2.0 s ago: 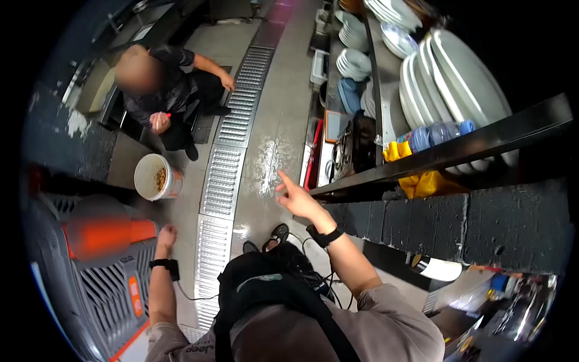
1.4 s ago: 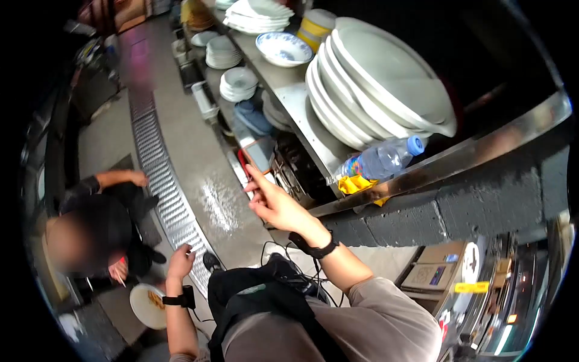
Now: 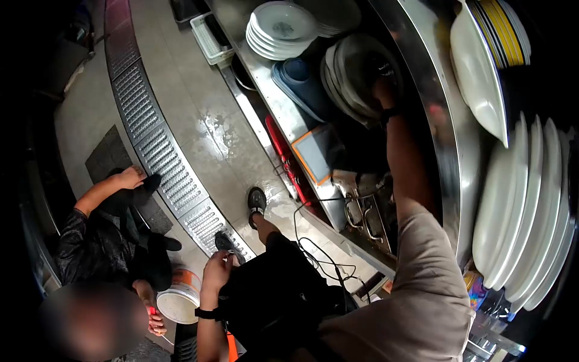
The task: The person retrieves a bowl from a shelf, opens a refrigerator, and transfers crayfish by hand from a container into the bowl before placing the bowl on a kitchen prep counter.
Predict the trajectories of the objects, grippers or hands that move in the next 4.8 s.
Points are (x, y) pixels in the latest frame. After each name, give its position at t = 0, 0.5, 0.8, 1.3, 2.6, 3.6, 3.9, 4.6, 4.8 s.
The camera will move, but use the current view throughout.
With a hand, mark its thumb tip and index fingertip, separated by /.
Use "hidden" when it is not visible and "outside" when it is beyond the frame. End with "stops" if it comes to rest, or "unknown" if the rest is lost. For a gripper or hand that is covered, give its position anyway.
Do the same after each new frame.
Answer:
white ceramic bowl with handles: (360, 74) (360, 74) (360, 74) (360, 74) (382, 88) (269, 276) (316, 310) (423, 323) (436, 319)
small dark shiny dish: (382, 71) (352, 13) (320, 4) (320, 4) hidden hidden hidden hidden hidden
left hand: (230, 261)/(227, 255) (233, 248)/(230, 244) (230, 254)/(228, 250) (245, 218)/(243, 209) (356, 91)/(360, 94) (234, 321)/(222, 292) (288, 342)/(284, 323) (415, 325)/(417, 311) (436, 316)/(435, 305)
right hand: (378, 78)/(378, 84) (347, 23)/(347, 26) (358, 35)/(359, 27) (403, 90)/(406, 84) (423, 123)/(427, 122) (310, 314)/(322, 301) (339, 340)/(344, 326) (413, 345)/(415, 338) (426, 339)/(426, 334)

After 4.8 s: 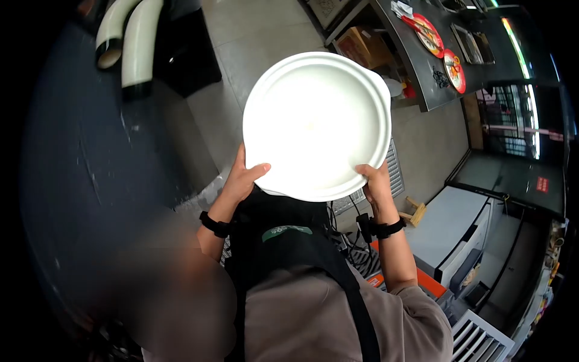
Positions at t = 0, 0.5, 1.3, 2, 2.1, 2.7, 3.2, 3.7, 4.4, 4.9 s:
white ceramic bowl with handles: (317, 126) (310, 21) outside hidden hidden hidden hidden hidden hidden hidden
left hand: (265, 160)/(258, 138) (255, 24)/(272, 26) outside unknown
right hand: (358, 169)/(364, 145) (353, 34)/(350, 27) outside unknown

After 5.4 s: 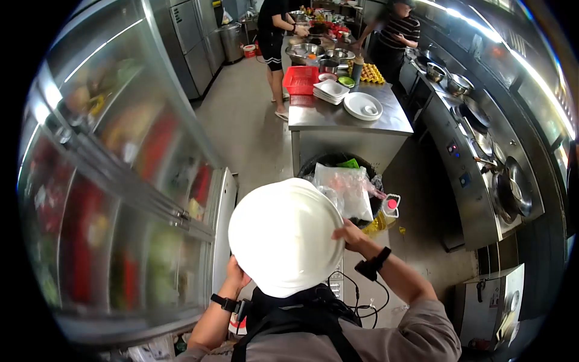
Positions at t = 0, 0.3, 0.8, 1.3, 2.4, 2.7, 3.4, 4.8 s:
white ceramic bowl with handles: (286, 237) (251, 147) (237, 78) (229, 56) (234, 26) (241, 21) (272, 10) (301, 11)
white ceramic bowl with handles: hidden hidden hidden hidden (232, 26) (234, 26) (254, 16) (284, 7)
left hand: (241, 253)/(257, 246) (215, 163)/(227, 161) (211, 90)/(218, 90) (209, 64)/(214, 66) (222, 28)/(223, 31) (230, 26)/(231, 28) (247, 15)/(249, 17) (279, 6)/(280, 7)
right hand: (334, 238)/(327, 220) (287, 142)/(285, 132) (256, 70)/(251, 67) (243, 50)/(241, 49) (242, 23)/(242, 23) (248, 18)/(248, 19) (277, 8)/(277, 8) (304, 11)/(304, 12)

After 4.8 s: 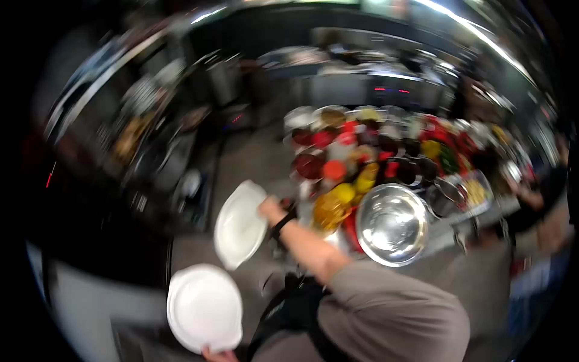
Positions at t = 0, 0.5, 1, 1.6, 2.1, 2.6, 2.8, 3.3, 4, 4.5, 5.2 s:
white ceramic bowl with handles: (242, 224) (232, 162) (221, 142) (197, 114) (183, 110) hidden hidden hidden hidden hidden hidden
white ceramic bowl with handles: (204, 309) (178, 239) (176, 194) (189, 160) (189, 147) (196, 134) (194, 135) (195, 160) (177, 220) (179, 287) outside
left hand: (208, 342)/(205, 332) (164, 263)/(169, 258) (157, 210)/(165, 209) (174, 169)/(180, 173) (178, 154)/(183, 156) (194, 136)/(201, 137) (196, 133)/(204, 134) (201, 150)/(205, 161) (186, 211)/(192, 224) (178, 275)/(186, 283) outside
right hand: (259, 207)/(261, 207) (253, 165)/(256, 161) (236, 144)/(239, 141) (209, 111)/(212, 109) (192, 108)/(195, 106) (180, 110)/(179, 110) (175, 114)/(175, 115) (175, 114)/(175, 115) (171, 182)/(173, 185) (166, 279)/(171, 286) outside

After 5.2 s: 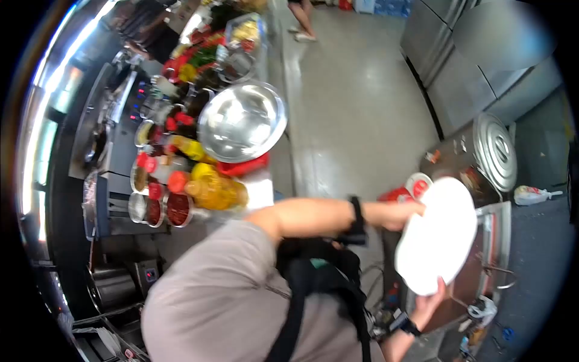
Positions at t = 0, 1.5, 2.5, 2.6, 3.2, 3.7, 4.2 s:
white ceramic bowl with handles: (437, 235) (332, 65) (298, 120) (300, 121) (305, 125) stops
stainless steel refrigerator door: (281, 163) (307, 127) (304, 160) stops
left hand: (430, 219)/(437, 223) (354, 117)/(344, 122) (269, 161)/(262, 169) (264, 159)/(257, 165) (263, 153)/(259, 156) (262, 150)/(259, 156) (261, 144)/(258, 146)
right hand: (442, 278)/(438, 269) (347, 53)/(345, 55) (301, 104)/(301, 105) (302, 105)/(301, 107) (307, 108)/(305, 109) (306, 111)/(304, 113) (304, 112)/(302, 113)

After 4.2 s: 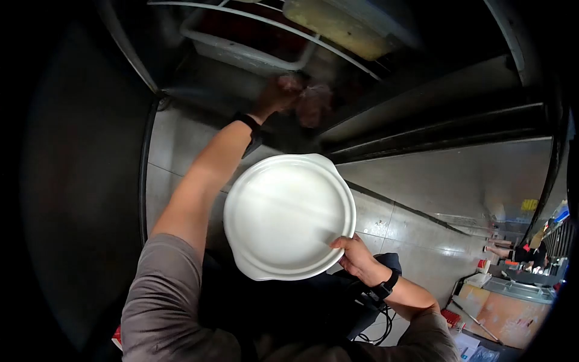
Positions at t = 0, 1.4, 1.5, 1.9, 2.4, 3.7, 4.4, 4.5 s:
small plastic bag of meat: (290, 84) (330, 85) stops
white plastic tub of crayfish: (249, 42) (244, 57) (239, 69) (227, 79) (230, 82) stops
clear plastic wrap: hidden (281, 70) (281, 70) (281, 70) (234, 86) (215, 43) stops
left hand: (302, 93)/(301, 87) (235, 73)/(246, 63) (222, 104)/(235, 89) (265, 153)/(284, 140) (221, 57)/(222, 62) (189, 86)/(198, 75) (193, 75)/(194, 74) (200, 80)/(204, 76)

